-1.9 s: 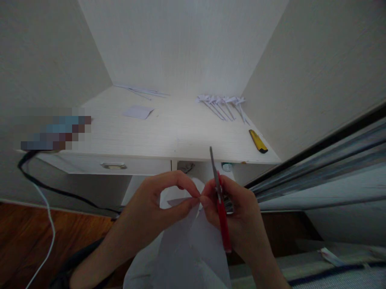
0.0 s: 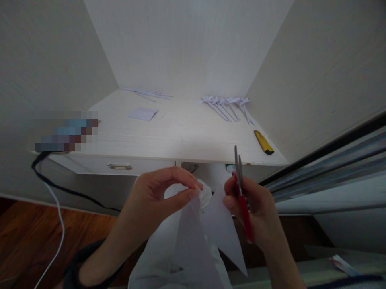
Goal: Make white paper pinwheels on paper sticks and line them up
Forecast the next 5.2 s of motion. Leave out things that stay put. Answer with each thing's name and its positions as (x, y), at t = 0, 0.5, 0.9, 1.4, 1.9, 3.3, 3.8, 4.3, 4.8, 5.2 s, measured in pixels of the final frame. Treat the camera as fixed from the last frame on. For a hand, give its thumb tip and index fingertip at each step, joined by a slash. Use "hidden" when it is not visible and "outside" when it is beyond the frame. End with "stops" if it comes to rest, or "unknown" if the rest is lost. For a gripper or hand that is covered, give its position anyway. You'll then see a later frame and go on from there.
red-handled scissors: (241, 189) (231, 179) (231, 183) (231, 184) (237, 185) (237, 185) (234, 190) (235, 189) (238, 190) (231, 198)
white paper square with corner slits: (203, 236) (194, 227) (195, 225) (196, 227) (194, 214) (210, 223) (209, 222) (214, 228) (212, 236) (209, 222)
left hand: (198, 190)/(198, 197) (202, 192)/(204, 194) (204, 200)/(212, 197) (208, 198)/(206, 197) (190, 177)/(186, 178) (209, 199)/(208, 207) (209, 198)/(211, 204) (210, 202)/(215, 210) (207, 204)/(211, 212) (204, 201)/(209, 206)
right hand: (221, 195)/(230, 199) (208, 193)/(219, 187) (208, 203)/(214, 191) (207, 204)/(212, 196) (215, 199)/(218, 193) (212, 197)/(216, 199) (210, 200)/(216, 201) (209, 203)/(217, 201) (211, 203)/(218, 208) (212, 202)/(216, 204)

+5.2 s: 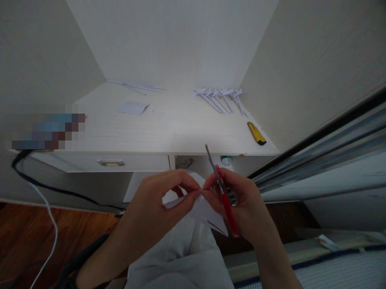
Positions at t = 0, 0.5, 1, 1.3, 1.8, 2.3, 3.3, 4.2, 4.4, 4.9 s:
red-handled scissors: (221, 187) (226, 185) (221, 186) (218, 183) (237, 173) (238, 183) (235, 180) (209, 194) stops
white paper square with corner slits: (200, 210) (201, 217) (199, 213) (198, 203) (198, 222) (203, 231) (186, 237) (181, 232) stops
left hand: (195, 191)/(200, 195) (198, 190)/(200, 197) (192, 188)/(197, 194) (192, 185)/(196, 190) (202, 193)/(198, 199) (207, 203)/(205, 210) (203, 195)/(203, 201) (188, 192)/(191, 187) (185, 191)/(190, 187) (192, 189)/(193, 193)
right hand: (203, 192)/(207, 194) (204, 192)/(211, 197) (203, 192)/(208, 194) (204, 192)/(209, 191) (211, 192)/(212, 188) (208, 219)/(212, 204) (211, 194)/(215, 198) (203, 200)/(217, 203) (206, 201)/(218, 203) (207, 199)/(221, 206)

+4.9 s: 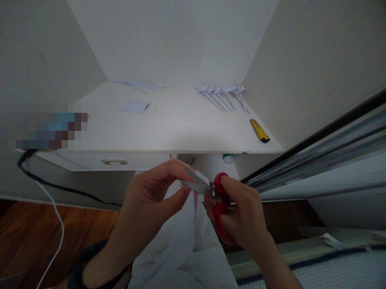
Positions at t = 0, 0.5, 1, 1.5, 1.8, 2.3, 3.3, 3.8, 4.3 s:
red-handled scissors: (213, 192) (239, 176) (232, 176) (230, 173) (246, 170) (252, 169) (237, 173) (239, 182) (239, 176)
white paper square with corner slits: (184, 230) (199, 212) (205, 212) (201, 207) (195, 205) (192, 201) (197, 229) stops
left hand: (195, 187)/(196, 191) (200, 185)/(199, 185) (203, 189)/(210, 189) (204, 186)/(205, 192) (190, 170)/(191, 165) (177, 162)/(185, 163) (208, 190)/(207, 200) (206, 190)/(205, 203) (203, 194)/(204, 206)
right hand: (210, 197)/(224, 204) (215, 210)/(225, 194) (202, 194)/(215, 185) (201, 200)/(213, 189) (231, 201)/(230, 186) (223, 185)/(229, 183) (209, 187)/(214, 185) (209, 190)/(215, 188) (207, 195)/(212, 190)

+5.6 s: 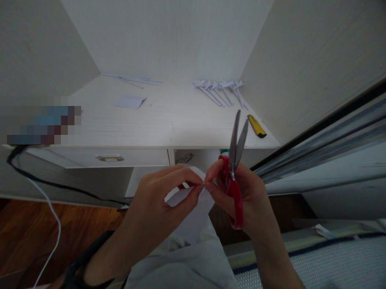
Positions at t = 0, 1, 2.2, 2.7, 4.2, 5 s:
red-handled scissors: (233, 170) (247, 166) (264, 209) (249, 206) (263, 205) (244, 171)
white paper square with corner slits: (192, 214) (206, 246) (179, 250) (180, 250) (186, 252) (205, 245)
left hand: (195, 185)/(201, 190) (211, 198)/(202, 201) (210, 213)/(206, 213) (209, 203)/(203, 203) (206, 198)/(208, 204) (206, 190)/(202, 192)
right hand: (206, 184)/(211, 181) (205, 200)/(217, 186) (231, 204)/(227, 215) (216, 207)/(215, 203) (219, 195)/(229, 194) (229, 192)/(225, 187)

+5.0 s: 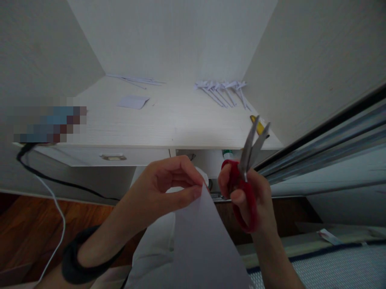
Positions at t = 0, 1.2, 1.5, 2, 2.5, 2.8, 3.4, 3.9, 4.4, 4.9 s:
red-handled scissors: (244, 171) (215, 184) (216, 185) (216, 186) (229, 151) (221, 124) (208, 121) (213, 120) stops
white paper square with corner slits: (204, 245) (174, 212) (173, 214) (173, 217) (176, 216) (193, 207) (180, 162) (176, 127) (175, 126) (173, 125)
left hand: (206, 189)/(202, 191) (193, 186)/(197, 180) (190, 186)/(197, 179) (191, 186)/(198, 180) (197, 177)/(198, 178) (198, 174)/(198, 173) (185, 137)/(184, 137) (180, 111)/(179, 110) (177, 107)/(176, 107) (176, 108)/(175, 105)
right hand: (228, 192)/(225, 187) (204, 191)/(219, 189) (208, 189)/(218, 186) (209, 192)/(219, 191) (218, 156)/(221, 156) (225, 136)/(225, 126) (211, 124)/(212, 123) (180, 106)/(181, 102) (178, 112)/(177, 110) (175, 111)/(176, 110)

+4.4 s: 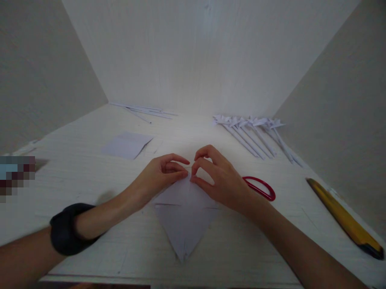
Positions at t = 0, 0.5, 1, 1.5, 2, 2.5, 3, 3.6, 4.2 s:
white paper square with corner slits: (186, 212) (182, 210) (184, 207) (190, 195) (186, 191) (188, 188) (188, 181) (187, 171) (190, 169)
left hand: (192, 172)/(190, 165) (190, 172)/(189, 163) (191, 173)/(190, 162) (189, 184)/(192, 176) (188, 179)/(189, 171) (193, 178)/(193, 167) (189, 175)/(189, 161) (188, 170)/(186, 164) (193, 174)/(187, 165)
right hand: (193, 177)/(193, 174) (188, 176)/(190, 174) (196, 169)/(193, 172) (201, 160)/(200, 163) (196, 178)/(193, 178) (195, 178)/(192, 178) (197, 176)/(189, 178) (191, 172)/(191, 172) (193, 170)/(195, 173)

